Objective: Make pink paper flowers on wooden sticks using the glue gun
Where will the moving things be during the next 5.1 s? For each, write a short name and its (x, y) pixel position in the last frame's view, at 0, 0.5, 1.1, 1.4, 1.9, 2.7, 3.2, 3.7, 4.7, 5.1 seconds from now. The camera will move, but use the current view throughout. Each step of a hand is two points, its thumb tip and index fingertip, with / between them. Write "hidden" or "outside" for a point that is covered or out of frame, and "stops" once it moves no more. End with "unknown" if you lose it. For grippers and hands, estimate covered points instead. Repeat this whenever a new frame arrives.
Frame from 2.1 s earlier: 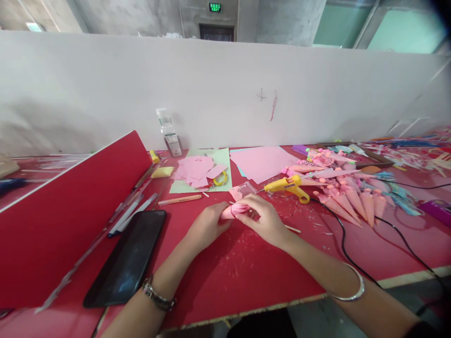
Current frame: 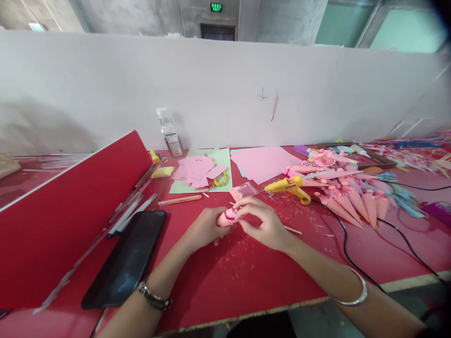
left hand: (231, 225)/(233, 225) (230, 222)/(231, 218) (236, 219)/(235, 214) (239, 222)/(236, 217) (232, 220)/(234, 217) (234, 224)/(227, 232) (233, 221)/(227, 229) (234, 219)/(228, 224) (232, 219)/(234, 213) (230, 220)/(233, 210)
right hand: (244, 220)/(237, 221) (244, 217)/(233, 210) (244, 209)/(236, 204) (242, 211)/(234, 206) (240, 215)/(230, 207) (240, 212)/(233, 208) (241, 212)/(234, 206) (241, 209)/(237, 208) (240, 211)/(237, 213) (240, 212)/(241, 215)

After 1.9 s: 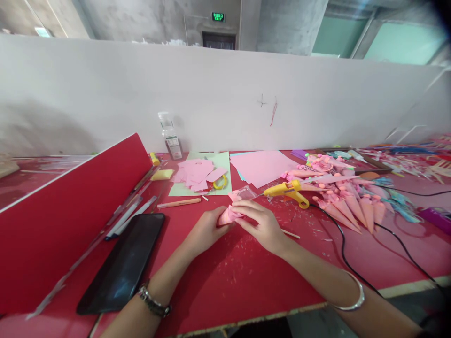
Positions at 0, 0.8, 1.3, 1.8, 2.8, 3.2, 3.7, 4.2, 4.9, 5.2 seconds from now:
left hand: (231, 224)/(233, 220) (233, 227)/(226, 235) (232, 225)/(226, 232) (233, 222)/(227, 228) (231, 223)/(234, 216) (229, 223)/(232, 214) (227, 225)/(232, 215) (229, 226)/(231, 219) (231, 226)/(238, 215) (232, 226)/(237, 214)
right hand: (239, 218)/(230, 210) (239, 215)/(232, 211) (240, 216)/(233, 209) (240, 213)/(236, 211) (239, 214)/(236, 216) (239, 215)/(240, 218) (239, 219)/(233, 208) (238, 221)/(238, 216) (239, 214)/(239, 215) (241, 213)/(230, 205)

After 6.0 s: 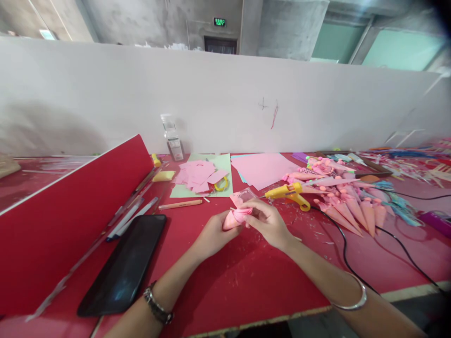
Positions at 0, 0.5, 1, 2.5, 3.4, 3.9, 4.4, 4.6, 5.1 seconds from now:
pink paper cone flower: (235, 218) (235, 220) (239, 214) (239, 215) (238, 215) (219, 205) (216, 205) (216, 212) (221, 220)
left hand: (238, 227)/(241, 226) (238, 228)/(241, 229) (242, 222)/(240, 226) (242, 221)/(241, 225) (240, 219)/(246, 220) (231, 214)/(220, 223) (229, 215)/(226, 222) (230, 220)/(234, 221) (233, 228)/(239, 216)
right hand: (245, 217)/(240, 210) (240, 219)/(237, 215) (247, 211)/(244, 202) (247, 211)/(244, 206) (246, 215)/(239, 208) unknown

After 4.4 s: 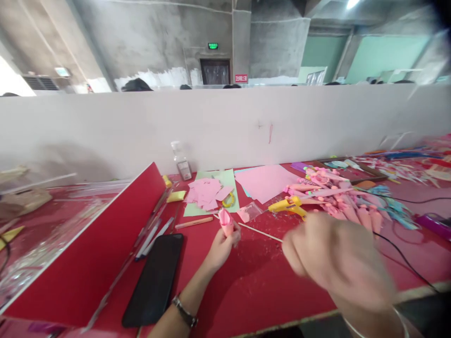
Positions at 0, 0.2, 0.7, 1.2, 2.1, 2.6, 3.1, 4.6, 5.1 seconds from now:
pink paper cone flower: (226, 223) (227, 230) (232, 238) (231, 230) (233, 229) (240, 218) (242, 215) hidden hidden
small clear plastic bag of pink beads: (248, 212) (248, 212) (248, 212) (248, 212) (248, 212) (248, 212) (243, 207) (236, 227) (237, 228)
left hand: (238, 232)/(236, 238) (239, 237)/(243, 237) (242, 244)/(247, 232) (221, 224)/(224, 222) (221, 222)/(226, 222) unknown

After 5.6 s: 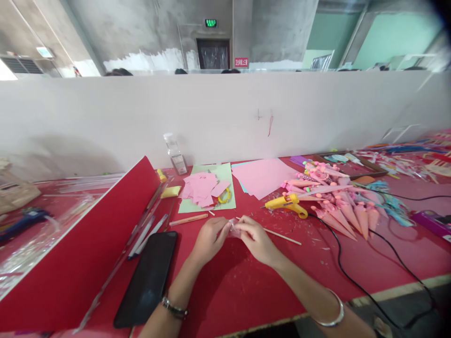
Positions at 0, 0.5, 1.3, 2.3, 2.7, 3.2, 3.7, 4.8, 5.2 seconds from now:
small clear plastic bag of pink beads: (235, 228) (234, 234) (235, 226) (234, 237) (228, 241) (227, 241) (228, 234) (230, 232) (230, 237)
left hand: (230, 226)/(232, 234) (234, 229)/(233, 235) (222, 218)/(227, 215) (227, 223)/(231, 219) (229, 225)/(228, 231) (226, 221)/(223, 230) (220, 217)/(226, 227) (223, 222)/(229, 227) (227, 225)/(227, 229)
right hand: (243, 233)/(231, 236) (230, 256)/(221, 238) (234, 235)/(225, 227) (240, 232)/(231, 233) (233, 240)/(222, 238) (230, 242)/(218, 237) (232, 235)/(223, 224) (232, 237)/(223, 225) (233, 239)/(221, 234)

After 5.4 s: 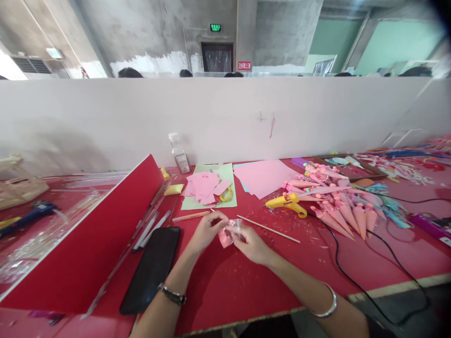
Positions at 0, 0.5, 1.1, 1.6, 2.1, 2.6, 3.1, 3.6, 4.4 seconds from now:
small clear plastic bag of pink beads: (230, 233) (230, 236) (231, 226) (229, 223) (230, 224) stops
left hand: (229, 221)/(228, 226) (229, 220)/(229, 225) (222, 213)/(220, 225) (217, 211)/(216, 222) (219, 211)/(217, 223) (219, 211)/(215, 225) (221, 212)/(221, 228) (220, 213)/(215, 227) (223, 215)/(218, 228)
right hand: (233, 237)/(223, 233) (232, 241)/(227, 248) (232, 237)/(225, 218) (233, 237)/(226, 225) (232, 240)/(229, 234) (231, 241)/(224, 228) (229, 244)/(223, 240) (228, 246)/(221, 231) (228, 242)/(222, 231)

